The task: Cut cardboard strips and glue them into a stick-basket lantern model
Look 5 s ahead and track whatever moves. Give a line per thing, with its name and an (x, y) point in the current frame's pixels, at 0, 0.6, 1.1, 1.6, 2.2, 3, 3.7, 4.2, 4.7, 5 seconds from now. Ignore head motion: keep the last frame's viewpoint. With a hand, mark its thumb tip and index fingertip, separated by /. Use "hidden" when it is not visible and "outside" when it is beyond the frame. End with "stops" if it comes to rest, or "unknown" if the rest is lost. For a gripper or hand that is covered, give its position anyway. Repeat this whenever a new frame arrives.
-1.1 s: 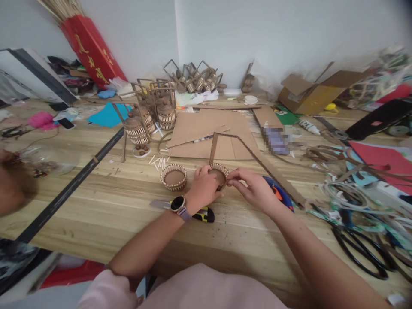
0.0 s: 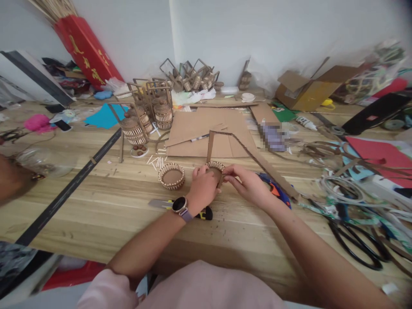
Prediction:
blue hot glue gun: (276, 190) (276, 190) (285, 190) (283, 189) (284, 184) stops
left hand: (220, 191)/(216, 187) (221, 188)/(218, 187) (221, 188)/(217, 188) (221, 188)/(218, 187) (219, 188)/(218, 187) (217, 186)/(217, 189) (222, 188)/(217, 188) (226, 186)/(221, 180) (222, 177)/(229, 175) (222, 178)/(230, 179)
right hand: (227, 176)/(223, 178) (226, 176)/(222, 177) (281, 208)/(287, 201) (285, 209)/(284, 212) (225, 182)/(219, 181) (224, 183)/(224, 187) unknown

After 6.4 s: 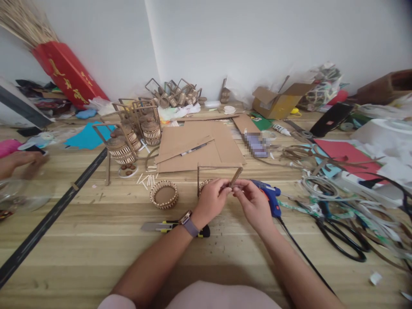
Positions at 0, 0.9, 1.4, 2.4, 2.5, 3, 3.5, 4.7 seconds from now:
blue hot glue gun: (270, 194) (270, 194) (270, 194) (270, 194) (270, 194) (270, 194) (270, 194) (279, 186)
left hand: (228, 188)/(234, 186) (230, 188)/(236, 188) (230, 188)/(234, 188) (230, 190)/(232, 194) (230, 190)/(232, 194) (230, 190)/(231, 193) (232, 189)/(238, 186) (229, 190)/(233, 190)
right hand: (233, 187)/(232, 184) (237, 191)/(230, 186) (258, 193)/(252, 191) (239, 171)/(235, 171) (239, 171)/(235, 171) (241, 169)/(231, 160) (233, 186)/(233, 187) (283, 199)/(288, 199)

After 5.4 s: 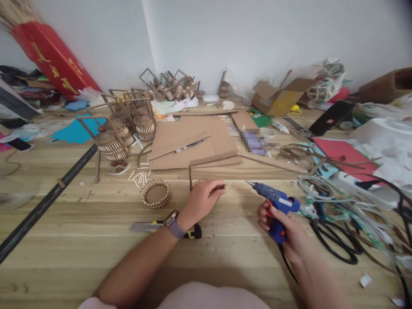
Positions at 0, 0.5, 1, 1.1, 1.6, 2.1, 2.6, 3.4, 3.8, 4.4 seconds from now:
blue hot glue gun: (277, 203) (261, 203) (261, 201) (261, 202) (262, 201) (262, 201) (260, 202) (259, 201) (259, 203) (269, 200)
right hand: (268, 207)/(263, 207) (255, 202)/(250, 212) (252, 201)/(248, 212) (253, 201)/(248, 213) (253, 199)/(252, 214) (251, 199)/(250, 212) (250, 199)/(251, 214) (250, 198)/(249, 212) (250, 200)/(249, 212) (262, 216)/(258, 205)

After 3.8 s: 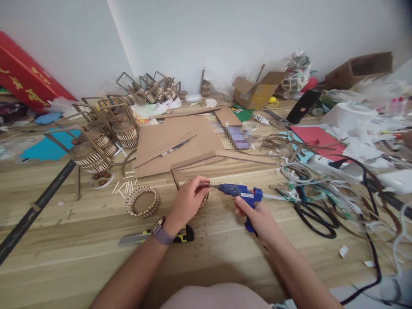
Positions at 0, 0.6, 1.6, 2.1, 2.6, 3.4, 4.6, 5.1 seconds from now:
blue hot glue gun: (244, 197) (253, 192) (248, 203) stops
left hand: (207, 188)/(210, 183) (207, 188)/(209, 184) (208, 188)/(212, 184) (209, 189)/(215, 185) (210, 189)/(217, 184) (211, 189)/(215, 191) (214, 189)/(223, 183) (209, 192)/(214, 179)
right hand: (236, 194)/(237, 206) (249, 209)/(245, 198) (237, 183)/(230, 179) (214, 188)/(212, 184) (213, 188)/(212, 185) (212, 189)/(213, 186) (211, 190)/(215, 179) (215, 187)/(214, 184)

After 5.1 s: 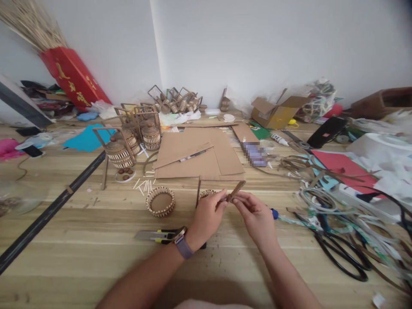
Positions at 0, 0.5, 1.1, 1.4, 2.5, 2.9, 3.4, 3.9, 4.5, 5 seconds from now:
stick basket with cardboard strip handle: (207, 194) (211, 205) (211, 205) (216, 210) (213, 205) stops
left hand: (225, 202)/(231, 191) (202, 202)/(195, 197) (201, 196)/(196, 188) (229, 173)/(223, 180) (241, 181)/(235, 195) stops
right hand: (233, 198)/(231, 195) (225, 199)/(226, 196) (230, 198)/(228, 191) (248, 181)/(237, 176) (235, 187)/(224, 193) (234, 192)/(223, 199) (230, 196)/(224, 199) stops

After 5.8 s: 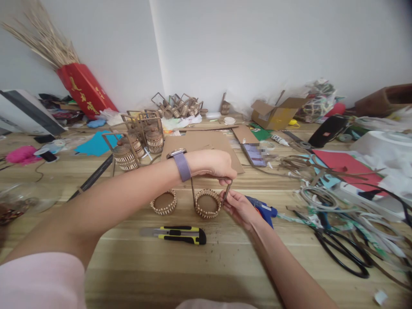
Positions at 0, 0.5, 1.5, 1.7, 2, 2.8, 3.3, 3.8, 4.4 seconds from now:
stick basket with cardboard strip handle: (208, 203) (216, 207) (218, 211) (217, 208) (215, 206) (216, 212) stops
blue hot glue gun: (265, 210) (265, 210) (263, 212) (263, 212) (269, 204) (270, 215) (268, 215) (267, 219) (267, 219)
left hand: (231, 178)/(226, 189) (235, 172)/(231, 179) (225, 180)/(223, 187) (224, 176)/(222, 183) (221, 174)/(219, 181) (225, 181)/(224, 188) stops
right hand: (226, 194)/(222, 199) (228, 190)/(225, 193) (262, 212)/(267, 220) (260, 220)/(268, 227) (266, 215)/(272, 215) (254, 219)/(249, 220) (251, 219)/(247, 220) (246, 222)/(243, 224) (247, 222)/(244, 225)

